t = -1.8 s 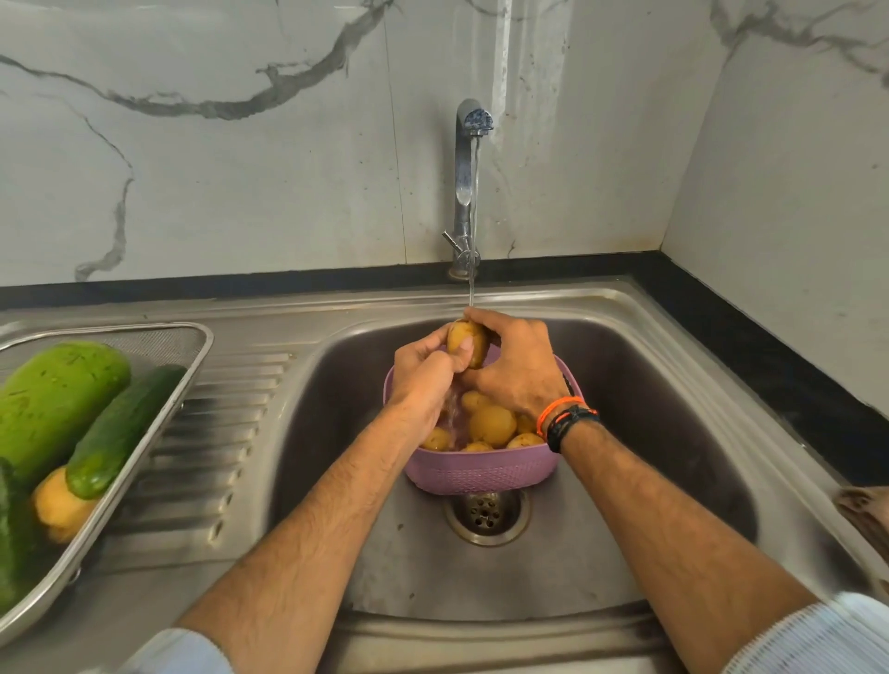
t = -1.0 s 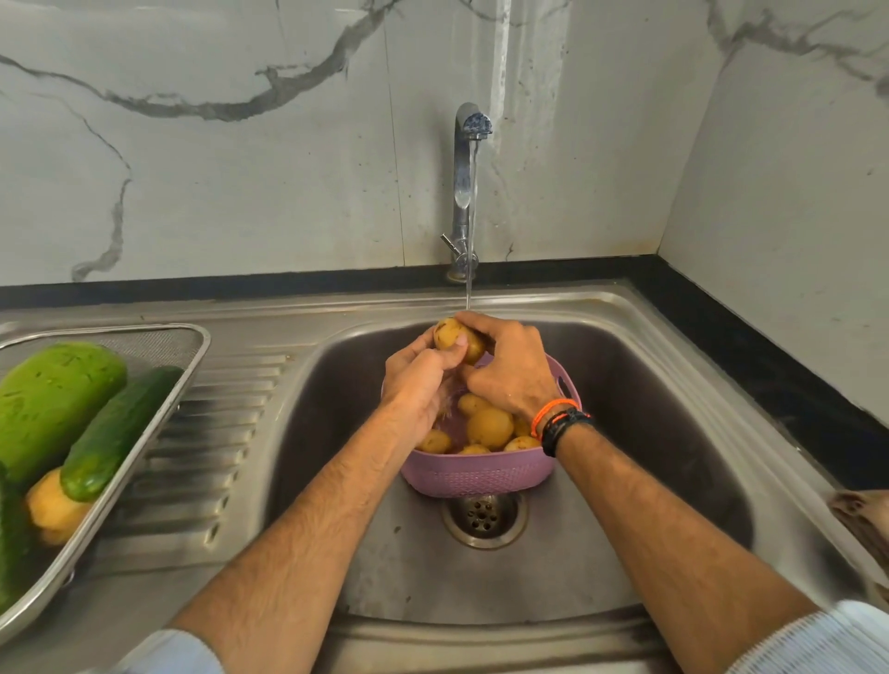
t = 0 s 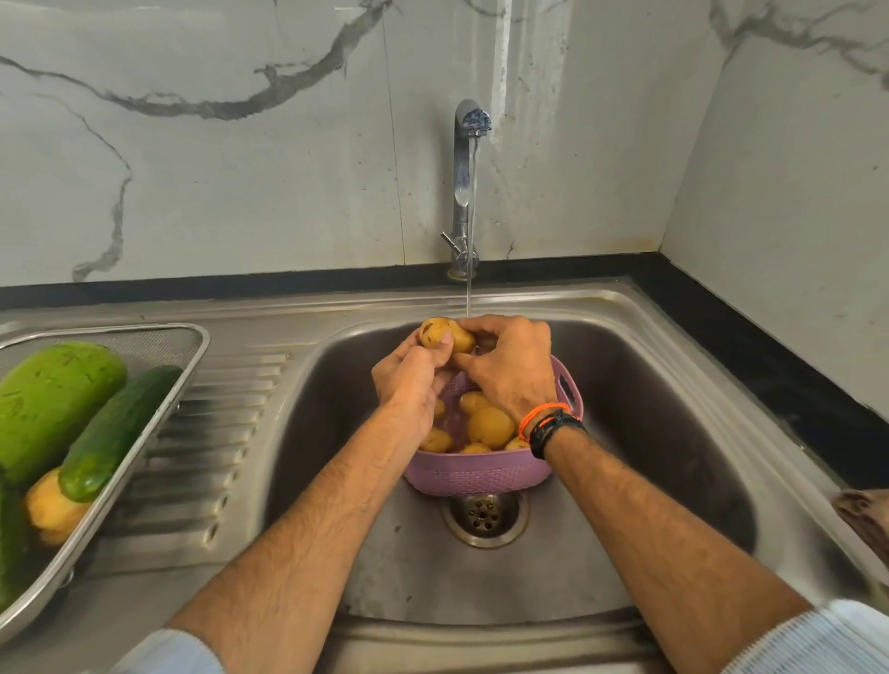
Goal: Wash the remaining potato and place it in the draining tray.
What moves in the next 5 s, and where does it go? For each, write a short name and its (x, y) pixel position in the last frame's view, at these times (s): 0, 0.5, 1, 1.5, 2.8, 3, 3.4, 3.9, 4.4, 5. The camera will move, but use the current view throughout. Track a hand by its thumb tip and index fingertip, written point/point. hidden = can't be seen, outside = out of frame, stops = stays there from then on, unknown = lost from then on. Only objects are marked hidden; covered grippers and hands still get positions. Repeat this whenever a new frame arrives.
left hand: (455, 343)/(446, 327) (460, 347)/(445, 329) (461, 346)/(431, 331) (462, 352)/(438, 321) (450, 336)/(446, 327) (452, 338)/(441, 332) (457, 339)/(451, 325) (464, 340)/(459, 326) (453, 336)/(446, 330) (441, 330)/(441, 331)
right hand: (450, 349)/(459, 321) (456, 350)/(457, 318) (469, 356)/(467, 323) (448, 361)/(468, 321) (457, 365)/(477, 314) (452, 375)/(466, 317) (436, 369)/(462, 318) (438, 368)/(466, 308) (436, 361)/(458, 324) (449, 360)/(464, 322)

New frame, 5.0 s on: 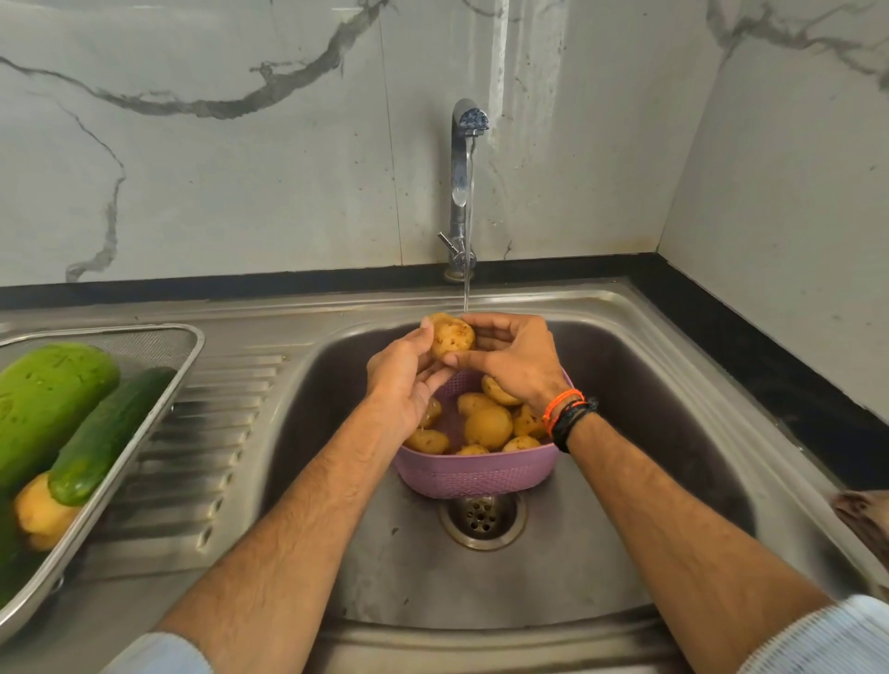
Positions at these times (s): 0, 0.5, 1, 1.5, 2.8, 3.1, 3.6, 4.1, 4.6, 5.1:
left hand: (438, 330)/(438, 332) (450, 342)/(441, 331) (447, 343)/(442, 332) (455, 341)/(447, 331) (464, 347)/(437, 328) (466, 349)/(441, 328) (447, 344)/(451, 335) (455, 345)/(449, 338) (451, 349)/(450, 337) (460, 358)/(448, 330)
right hand: (446, 361)/(462, 323) (454, 359)/(465, 328) (447, 367)/(463, 318) (439, 366)/(459, 312) (451, 356)/(447, 333) (451, 359)/(442, 339) (450, 341)/(455, 323) (481, 325)/(472, 311) (443, 362)/(455, 314) (455, 382)/(453, 316)

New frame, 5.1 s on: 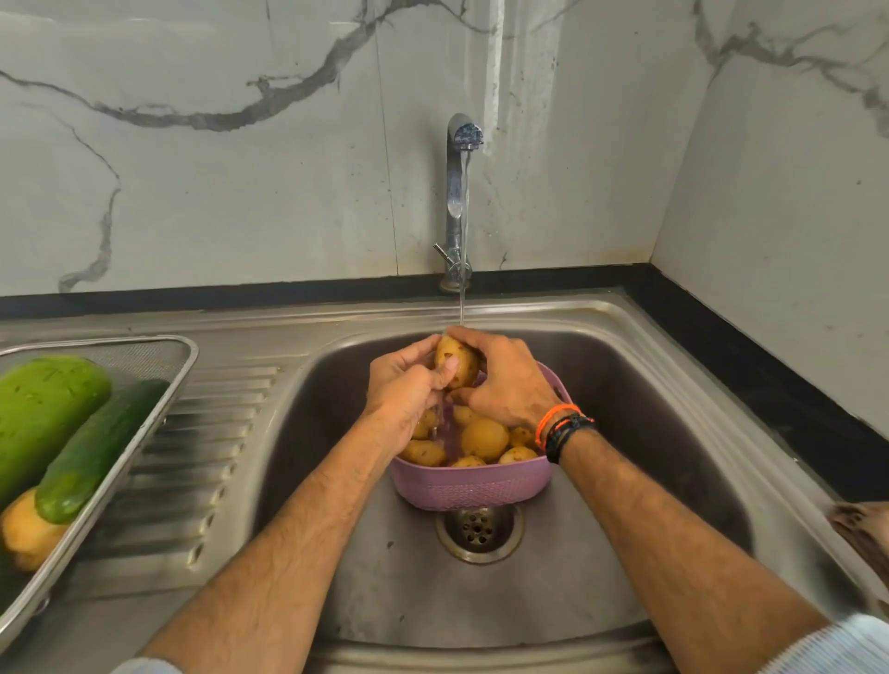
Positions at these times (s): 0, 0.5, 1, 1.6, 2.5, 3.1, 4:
oval yellow potato: (456, 360) (451, 355) (456, 359) (445, 357) (442, 351) (431, 345) (442, 361)
left hand: (456, 370)/(444, 341) (456, 364)/(441, 335) (460, 364)/(443, 336) (452, 360)/(448, 348) (456, 356)/(434, 332) (451, 358)/(419, 326) (452, 363)/(440, 349)
right hand: (450, 393)/(449, 328) (444, 388)/(454, 332) (447, 387)/(447, 330) (452, 386)/(449, 329) (446, 374)/(448, 331) (442, 365)/(455, 343) (443, 380)/(438, 337)

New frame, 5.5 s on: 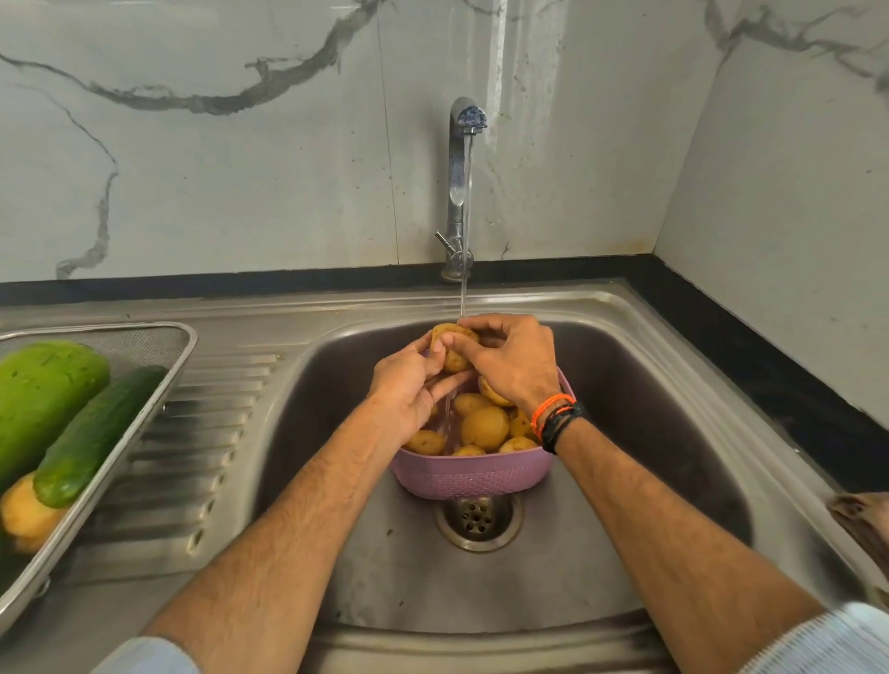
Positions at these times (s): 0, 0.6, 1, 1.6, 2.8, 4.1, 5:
left hand: (446, 353)/(450, 336) (448, 352)/(443, 335) (445, 340)/(445, 337) (455, 350)/(452, 334) (451, 345)/(443, 334) (450, 359)/(420, 336) (445, 347)/(438, 339)
right hand: (448, 334)/(457, 321) (454, 342)/(453, 325) (452, 371)/(458, 326) (450, 370)/(452, 320) (444, 368)/(448, 319) (453, 359)/(462, 320) (455, 368)/(473, 334)

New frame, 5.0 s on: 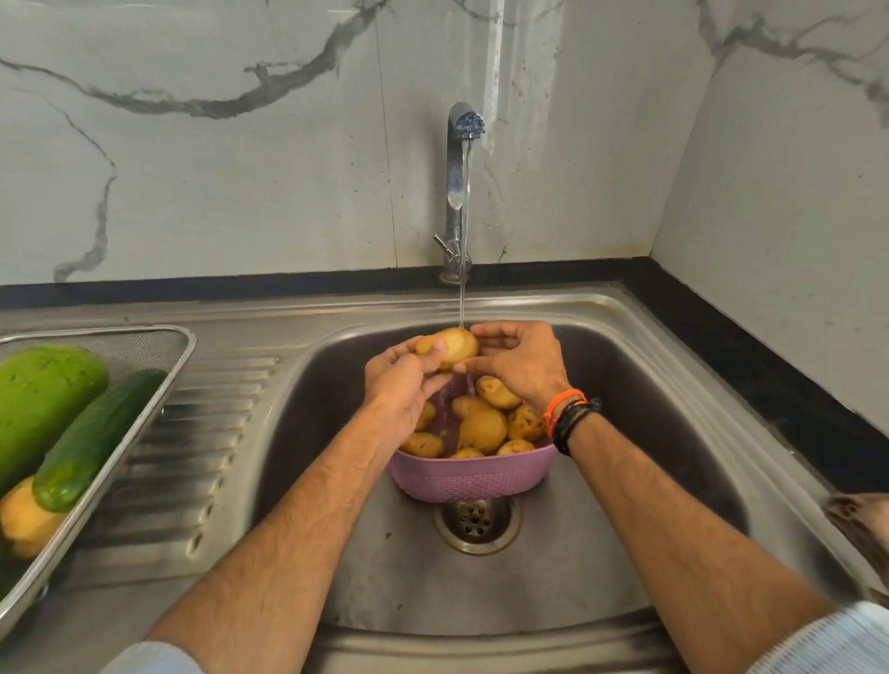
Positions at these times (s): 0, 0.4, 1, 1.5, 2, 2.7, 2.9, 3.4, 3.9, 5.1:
oval yellow potato: (447, 347) (454, 355) (453, 361) (406, 374) (363, 442) (373, 426) (367, 361) (357, 413) (38, 398) outside
left hand: (444, 350)/(437, 342) (406, 330)/(441, 349) (411, 331)/(446, 354) (449, 392)/(397, 348) (384, 497)/(375, 422) (397, 484)/(395, 404) (406, 416)/(382, 325) (392, 477)/(370, 380) (76, 471)/(38, 356) (197, 471)/(168, 384)
right hand: (454, 371)/(471, 337) (494, 375)/(480, 345) (492, 378)/(480, 351) (455, 388)/(441, 379) (425, 484)/(420, 446) (415, 483)/(418, 448) (417, 484)/(417, 448) (409, 485)/(412, 453) (166, 449)/(175, 413) (293, 438)/(288, 392)

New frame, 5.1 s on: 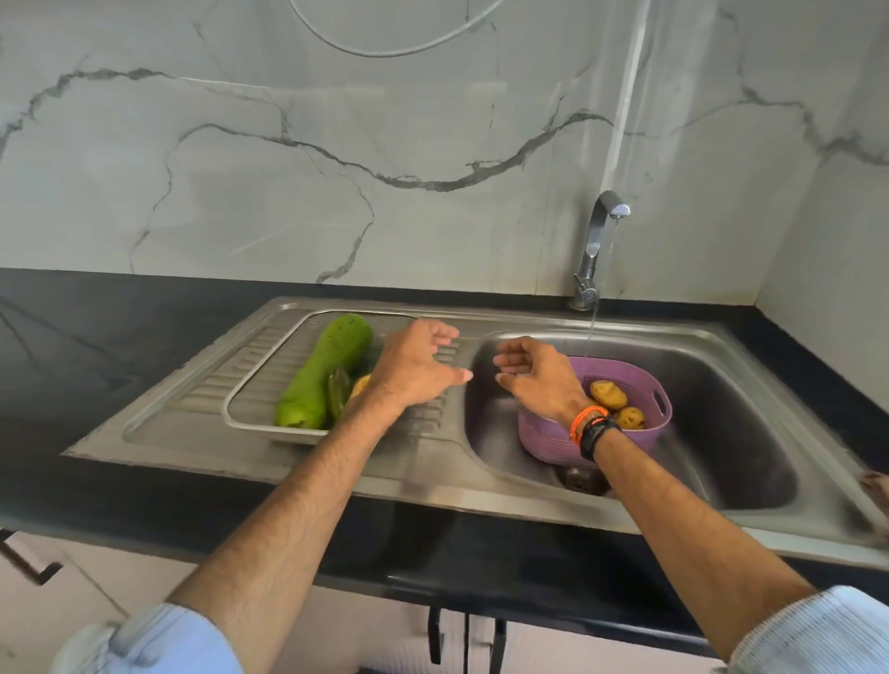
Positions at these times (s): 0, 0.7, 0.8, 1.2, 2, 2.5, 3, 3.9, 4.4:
round yellow potato with dark marks: (600, 417) (600, 417) (600, 417) (600, 417) (595, 416) (589, 362) (581, 355) (590, 353) (588, 351)
left hand: (471, 376)/(453, 336) (579, 408)/(566, 382) (583, 404)/(570, 380) (582, 418)/(567, 393) (581, 416)/(568, 393) (576, 370)/(574, 371) (578, 361)/(580, 359) (594, 356)/(593, 347) (589, 352)/(584, 345)
right hand: (501, 377)/(499, 353) (606, 398)/(604, 387) (606, 401)/(601, 389) (595, 419)/(595, 402) (586, 416)/(597, 401) (589, 368)/(588, 364) (588, 354)/(589, 337) (591, 375)/(590, 339) (587, 370)/(586, 337)

